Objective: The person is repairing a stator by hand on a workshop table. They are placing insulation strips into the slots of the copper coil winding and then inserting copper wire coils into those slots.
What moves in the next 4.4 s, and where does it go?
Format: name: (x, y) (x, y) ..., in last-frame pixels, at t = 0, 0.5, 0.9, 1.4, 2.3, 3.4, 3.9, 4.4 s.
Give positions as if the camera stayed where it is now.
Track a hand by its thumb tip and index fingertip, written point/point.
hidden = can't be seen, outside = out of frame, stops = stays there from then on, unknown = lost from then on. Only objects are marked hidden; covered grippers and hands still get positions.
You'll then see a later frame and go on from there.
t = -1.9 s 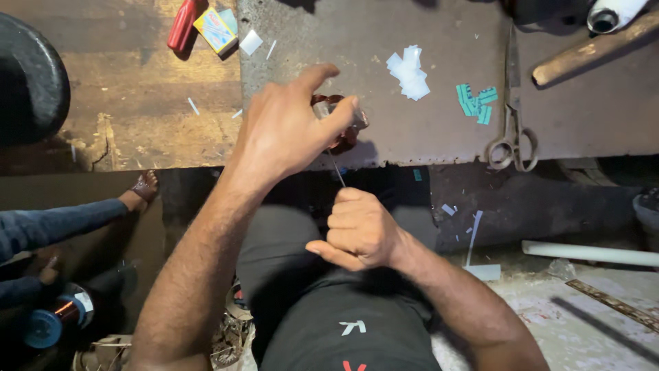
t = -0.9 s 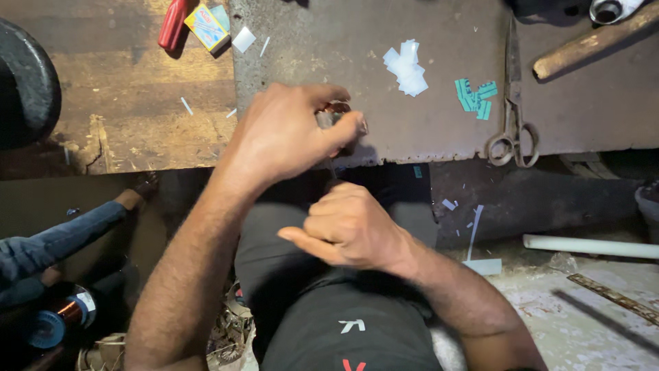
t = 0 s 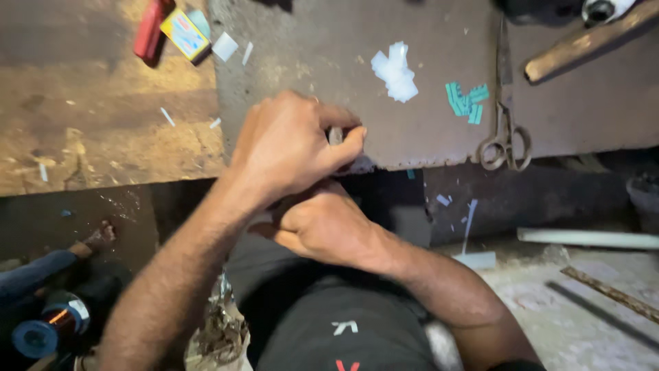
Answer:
copper-wound stator: (342, 144) (327, 133) (294, 149) (297, 161) (301, 159) (301, 145) stops
slim red-handled screwdriver: (325, 175) (323, 171) (370, 180) (371, 5) stops
left hand: (359, 132)/(351, 118) (340, 90)/(332, 90) (278, 148)/(263, 109) (286, 172)/(238, 133) (218, 186)/(159, 136) (297, 156)/(264, 121) (295, 161)/(266, 126) (289, 160)/(263, 127)
right hand: (272, 232)/(296, 233) (282, 226)/(328, 231) (344, 256)/(392, 258) (370, 109)/(368, 113) (344, 151)/(346, 122) (342, 134)/(338, 121) (342, 135)/(340, 122) (345, 140)/(342, 123)

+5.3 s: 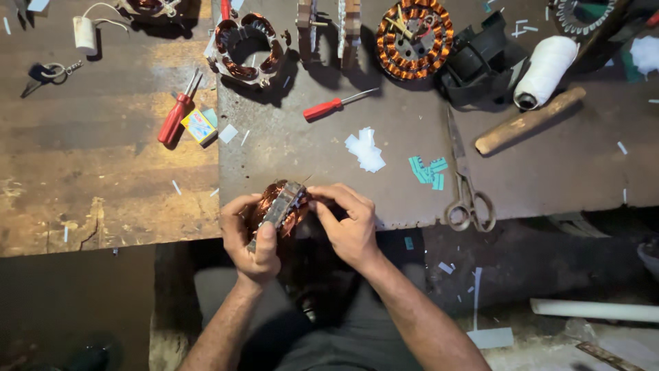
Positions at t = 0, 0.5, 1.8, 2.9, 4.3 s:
large metal scissors: (462, 177) (462, 177) (462, 177) (462, 177) (441, 160)
left hand: (270, 225)/(252, 199) (273, 224)/(257, 198) (268, 224)/(249, 197) (263, 222)/(246, 195) (256, 222)/(241, 196)
right hand: (318, 203)/(312, 191) (315, 205)/(310, 190) (311, 209)/(308, 192) (310, 217)/(309, 198) (427, 170)/(435, 159)

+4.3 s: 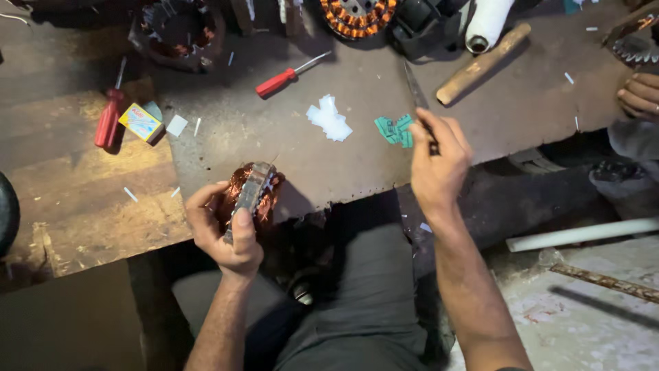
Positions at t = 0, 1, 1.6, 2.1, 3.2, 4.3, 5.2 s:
large metal scissors: (423, 111) (436, 132) stops
large black plastic spool: (6, 211) (6, 211) (6, 211) outside (638, 216) hidden hidden
bunch of copper wire coils: hidden hidden hidden hidden hidden (129, 79) (92, 82)
left hand: (242, 210)/(219, 184) (256, 216)/(210, 182) (45, 251)/(27, 245) outside (644, 244)/(573, 154) (235, 268)/(195, 275) (9, 35)/(1, 58)
right hand: (414, 124)/(421, 111) (359, 169)/(353, 155) (332, 176)/(329, 166) (328, 176)/(327, 165) (338, 168)/(344, 156) (340, 178)/(344, 171) (319, 178)/(319, 171)

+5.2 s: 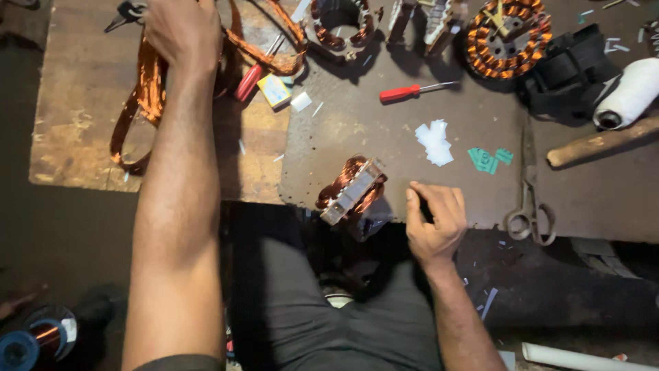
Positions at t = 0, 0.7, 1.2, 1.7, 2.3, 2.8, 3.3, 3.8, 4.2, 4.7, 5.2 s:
bunch of copper wire coils: (247, 41) (274, 43) (305, 44) outside (620, 183) stops
single copper wire coil: hidden hidden hidden hidden hidden hidden (187, 205) (372, 294) (364, 294) (382, 296) (372, 276)
right hand: (411, 191)/(416, 185) (414, 194)/(419, 187) (419, 191)/(426, 183) (417, 206)/(431, 191) (413, 191)/(417, 186) (411, 193)/(414, 187) (422, 220)/(424, 211) (389, 297)/(378, 287) (384, 306)/(377, 293) (462, 325)/(448, 318) (455, 279)/(435, 296)

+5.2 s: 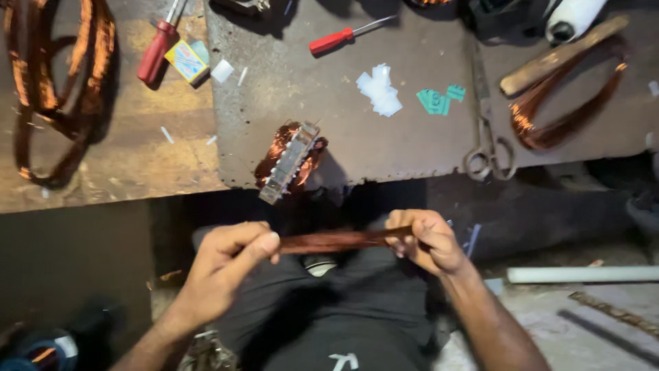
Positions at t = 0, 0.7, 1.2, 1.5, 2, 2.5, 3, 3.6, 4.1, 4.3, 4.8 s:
copper-wound stator: (290, 161) (290, 161) (290, 161) (290, 161) (290, 161) (307, 157) (292, 165) (301, 164) (305, 164) (298, 163) (291, 163)
single copper wire coil: (338, 241) (337, 235) (338, 225) (346, 229) (417, 219) (420, 220) (375, 172) (345, 153) (343, 153) (340, 153) (340, 158)
left hand: (275, 242)/(277, 261) (296, 217)/(309, 241) (332, 248)/(337, 240) (330, 251)/(331, 233) (214, 156)/(197, 129) (253, 162)/(251, 142) (276, 160)/(279, 154) (279, 156)/(272, 149) (284, 158)/(276, 152) (280, 153)/(273, 153) (278, 146)/(275, 144)
right hand: (423, 226)/(407, 246) (332, 266)/(335, 244) (348, 261)/(346, 248) (350, 264)/(350, 251) (405, 245)/(410, 236) (402, 234)/(409, 227) (333, 183)/(339, 176) (333, 171)/(334, 162) (335, 173)/(336, 165) (336, 173)/(332, 164) (371, 170)/(371, 158)

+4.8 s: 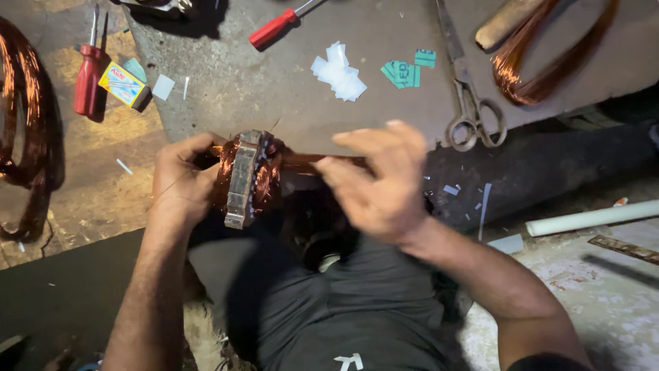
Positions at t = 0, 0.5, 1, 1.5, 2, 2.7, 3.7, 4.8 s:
white insulation strip: hidden (381, 138) (345, 228) (326, 260) hidden hidden hidden hidden
left hand: (239, 156)/(235, 154) (187, 210)/(153, 200) (339, 237)/(338, 216) (318, 263)/(314, 259) (206, 188)/(203, 173) (242, 168)/(238, 166) (239, 168)/(237, 167) (241, 163)/(234, 167)
right hand: (336, 170)/(332, 157) (384, 169)/(392, 141) (361, 231)/(361, 219) (333, 262)/(334, 254) (309, 189)/(300, 181) (296, 180)/(300, 179) (315, 200)/(289, 177) (308, 200)/(294, 186)

